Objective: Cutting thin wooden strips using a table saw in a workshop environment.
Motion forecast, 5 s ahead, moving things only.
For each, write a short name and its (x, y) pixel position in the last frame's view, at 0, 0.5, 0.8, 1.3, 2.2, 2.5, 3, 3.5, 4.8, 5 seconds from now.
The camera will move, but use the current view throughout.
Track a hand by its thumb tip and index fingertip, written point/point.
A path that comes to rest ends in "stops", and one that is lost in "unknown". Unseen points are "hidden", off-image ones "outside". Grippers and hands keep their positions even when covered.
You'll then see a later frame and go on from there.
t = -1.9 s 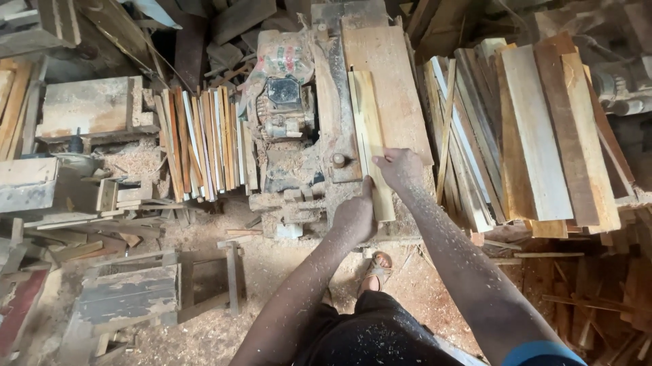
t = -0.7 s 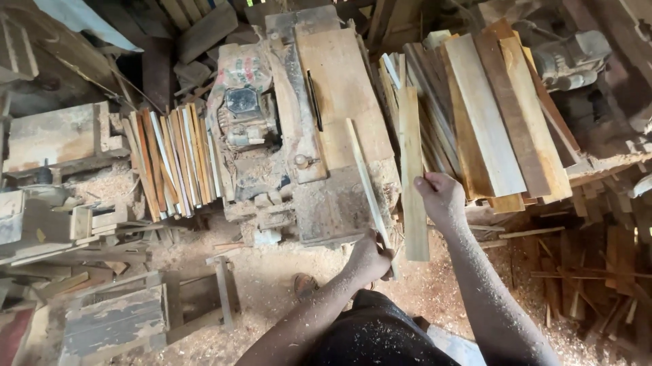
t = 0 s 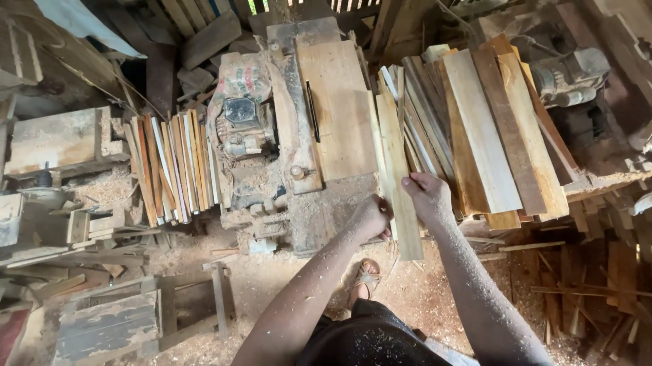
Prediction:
pale wooden board: (399, 176) (392, 218) (424, 171) (343, 224) (331, 184) (326, 169) (320, 136) (332, 200) (337, 208) (336, 206)
thin pale wooden strip: (382, 163) (374, 153) stops
left hand: (392, 210)/(391, 213) (377, 216)/(371, 182) (387, 230)/(375, 220) (357, 282)/(349, 282) (343, 273)/(331, 224) (342, 247)/(328, 203) (336, 205)/(323, 166) (348, 254)/(337, 252) (356, 291)/(329, 250) (351, 293)/(325, 238)
right hand: (400, 176)/(407, 174) (397, 213)/(399, 207) (418, 194)/(405, 216) (333, 191)/(336, 188) (328, 163)/(330, 165) (338, 191)/(341, 189) (331, 155)/(331, 153) (353, 223)/(359, 234) (336, 180)/(341, 188) (336, 176)/(341, 174)

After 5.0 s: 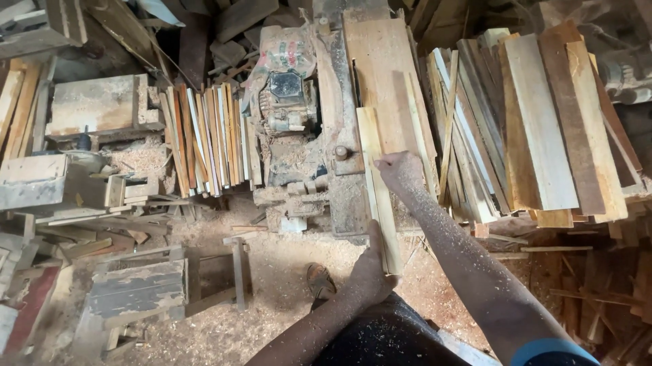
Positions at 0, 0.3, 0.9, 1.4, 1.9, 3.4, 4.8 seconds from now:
pale wooden board: (378, 189) (376, 175) (370, 127) (383, 203) (444, 175) (375, 186) (370, 167)
thin pale wooden strip: hidden hidden hidden hidden (408, 154) (420, 138) (420, 138)
left hand: (393, 277)/(369, 220) (383, 260)/(377, 207) (384, 208)/(370, 158) (390, 265)/(385, 259) (419, 221)/(410, 208) (386, 276)/(380, 222) (394, 232)/(382, 222)
right hand: (376, 160)/(380, 158) (372, 152)/(375, 148) (370, 145)/(372, 141) (385, 215)/(393, 226) (441, 185)/(451, 180) (369, 151)/(371, 146) (384, 191)/(382, 195)

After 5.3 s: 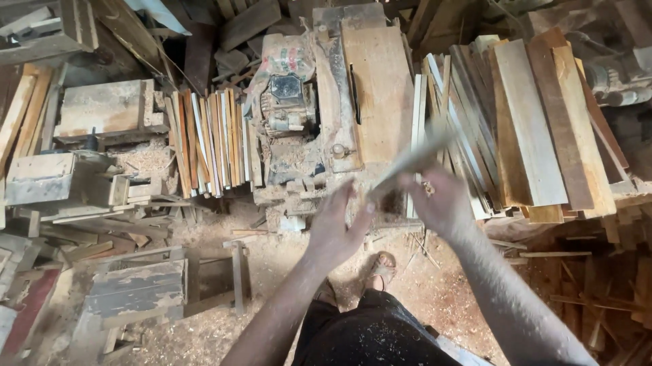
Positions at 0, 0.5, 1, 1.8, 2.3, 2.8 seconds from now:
pale wooden board: (410, 165) (370, 194) (369, 180) (358, 123) (369, 188) (390, 180)
left hand: (370, 213)/(366, 206) (393, 263)/(365, 225) (376, 262)/(372, 211) (373, 198)/(366, 166) (386, 253)/(371, 234) (398, 242)/(388, 247)
right hand: (393, 171)/(377, 173) (370, 170)/(373, 185) (365, 157)/(368, 163) (362, 145)/(362, 144) (378, 216)/(384, 233) (396, 193)/(413, 197)

